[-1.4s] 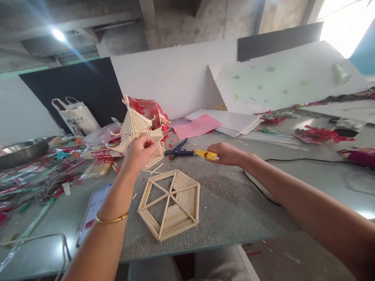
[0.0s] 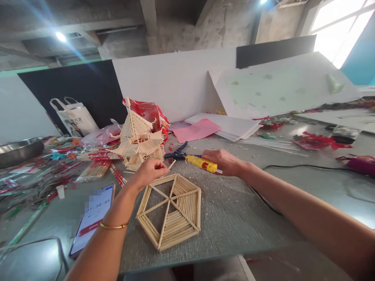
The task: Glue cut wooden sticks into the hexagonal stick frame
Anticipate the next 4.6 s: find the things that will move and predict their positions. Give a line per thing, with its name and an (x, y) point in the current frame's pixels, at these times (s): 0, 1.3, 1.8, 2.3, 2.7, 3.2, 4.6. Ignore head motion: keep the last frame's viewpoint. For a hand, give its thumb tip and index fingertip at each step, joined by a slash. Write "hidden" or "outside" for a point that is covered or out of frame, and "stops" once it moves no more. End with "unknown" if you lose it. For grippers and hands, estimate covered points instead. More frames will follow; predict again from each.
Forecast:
yellow hot glue gun: (203, 164) (212, 171) stops
short wooden stick: (171, 165) (179, 195) (179, 193) (179, 197) (179, 198) (178, 199) (179, 195)
left hand: (169, 172)/(166, 175) (172, 200)/(175, 201) (173, 197)/(173, 198) (175, 201)/(175, 203) (174, 206)/(176, 207) (173, 209)/(176, 210) (172, 200)/(175, 201)
right hand: (206, 168)/(208, 167) (185, 194)/(188, 195) (185, 193)/(183, 190) (184, 199)/(190, 202) (184, 202)/(187, 202) (186, 204)/(187, 208) (186, 197)/(190, 201)

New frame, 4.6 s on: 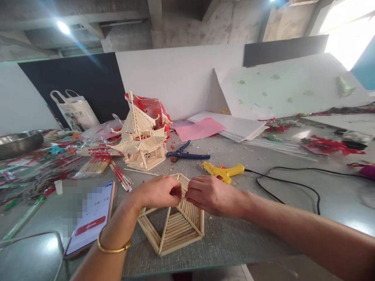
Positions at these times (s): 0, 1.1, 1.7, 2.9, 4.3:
blue-handled cutters: (185, 154) (187, 155) (194, 147) (184, 157) (178, 154)
short wooden stick: (182, 197) (167, 147) (168, 146) (167, 150) (170, 164)
left hand: (174, 202)/(177, 203) (166, 154)/(165, 157) (165, 154)/(165, 156) (164, 155)/(161, 154) (172, 167)/(171, 165)
right hand: (190, 199)/(193, 203) (190, 160)/(182, 149) (208, 154)/(205, 150) (197, 167)/(197, 166) (185, 164)/(181, 153)

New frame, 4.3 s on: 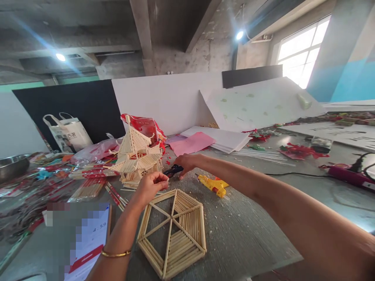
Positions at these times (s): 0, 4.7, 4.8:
short wooden stick: (167, 180) (153, 238) (158, 223)
left hand: (169, 183)/(168, 181) (152, 245)/(148, 240) (159, 233)/(155, 227)
right hand: (181, 179)/(177, 168) (193, 202)/(182, 204) (196, 195)/(184, 194)

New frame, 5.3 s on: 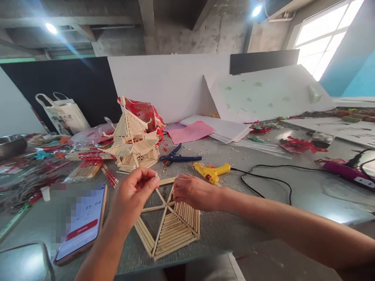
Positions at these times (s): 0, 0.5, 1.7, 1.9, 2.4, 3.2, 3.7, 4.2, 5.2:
short wooden stick: (157, 176) (154, 166) (160, 163) (160, 163) (163, 164) (163, 166) (162, 167) (167, 170) (174, 180)
left hand: (159, 178)/(155, 177) (157, 168)/(154, 168) (163, 165)/(160, 165) (163, 165)/(160, 165) (164, 167)/(162, 166) (165, 168)/(163, 168) (165, 168)/(163, 168) (169, 171)/(167, 172) (176, 180)/(175, 178)
right hand: (176, 199)/(179, 202) (290, 92)/(272, 114) (179, 199)/(178, 202) (180, 198)/(183, 201) (230, 139)/(228, 147) (179, 197)/(180, 200) unknown

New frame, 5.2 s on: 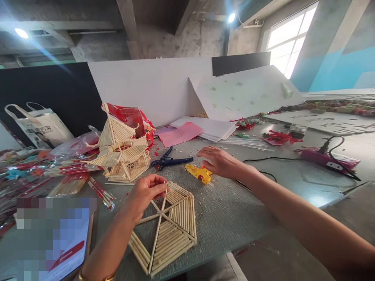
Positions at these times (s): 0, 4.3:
right hand: (205, 163)/(196, 160) (198, 205)/(192, 207)

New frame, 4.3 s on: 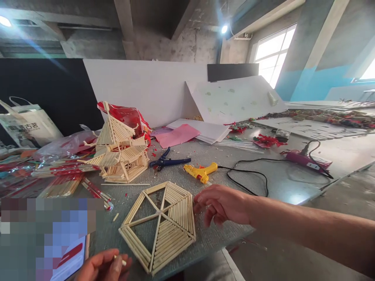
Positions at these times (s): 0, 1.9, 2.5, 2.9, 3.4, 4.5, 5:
hexagonal stick frame: (161, 222) (156, 213) stops
short wooden stick: hidden (112, 243) (155, 195) (161, 179) (165, 178) (162, 207) (161, 207)
right hand: (200, 201)/(194, 204) (168, 194)/(176, 196) (175, 217)/(169, 221) (175, 218)/(171, 221) unknown

